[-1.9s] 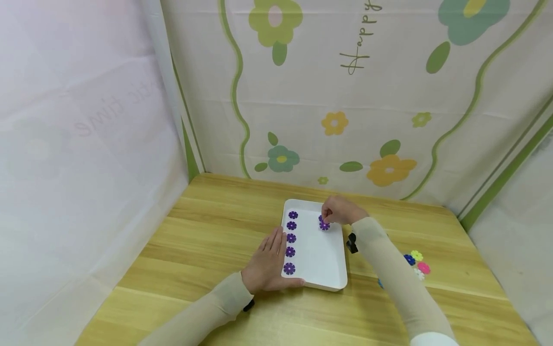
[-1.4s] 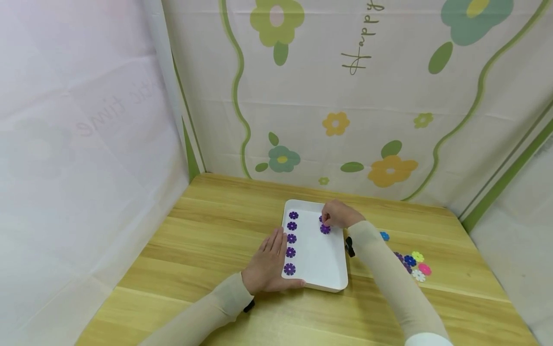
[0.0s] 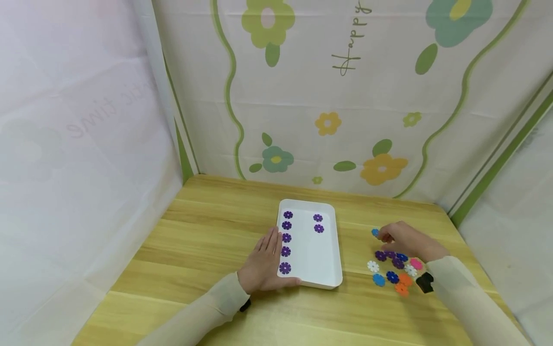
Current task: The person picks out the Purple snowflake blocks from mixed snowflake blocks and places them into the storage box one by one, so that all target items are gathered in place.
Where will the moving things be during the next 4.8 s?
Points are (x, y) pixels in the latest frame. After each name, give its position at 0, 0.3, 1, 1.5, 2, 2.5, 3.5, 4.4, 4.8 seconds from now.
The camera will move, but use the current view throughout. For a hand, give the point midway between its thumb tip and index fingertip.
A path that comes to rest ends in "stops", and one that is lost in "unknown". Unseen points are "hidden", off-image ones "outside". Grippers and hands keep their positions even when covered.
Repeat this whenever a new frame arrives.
purple snowflake block: (390, 254) (390, 254) (388, 251) (389, 248) (368, 237) (335, 233) (320, 240) stops
right hand: (382, 249) (391, 255) (390, 257) (393, 249) (371, 237) (337, 232) (319, 238) (363, 242) (387, 258)

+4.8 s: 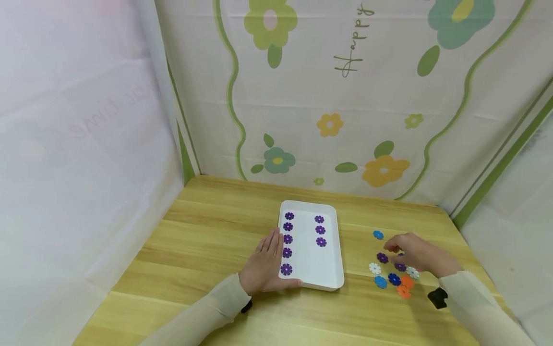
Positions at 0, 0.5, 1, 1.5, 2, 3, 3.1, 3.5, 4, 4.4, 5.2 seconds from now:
purple snowflake block: (400, 266) (400, 264) (401, 264) (392, 256) (359, 243) (322, 255) stops
right hand: (389, 260) (397, 272) (400, 271) (396, 257) (364, 242) (321, 254) (321, 254) (328, 247) (363, 244) (381, 253) (383, 263)

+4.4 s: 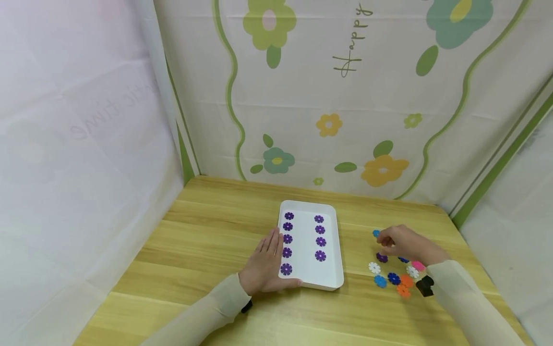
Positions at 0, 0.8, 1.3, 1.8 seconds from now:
purple snowflake block: (382, 258) (381, 256) (382, 255) (360, 249)
right hand: (380, 252) (382, 262) (385, 257) (363, 249)

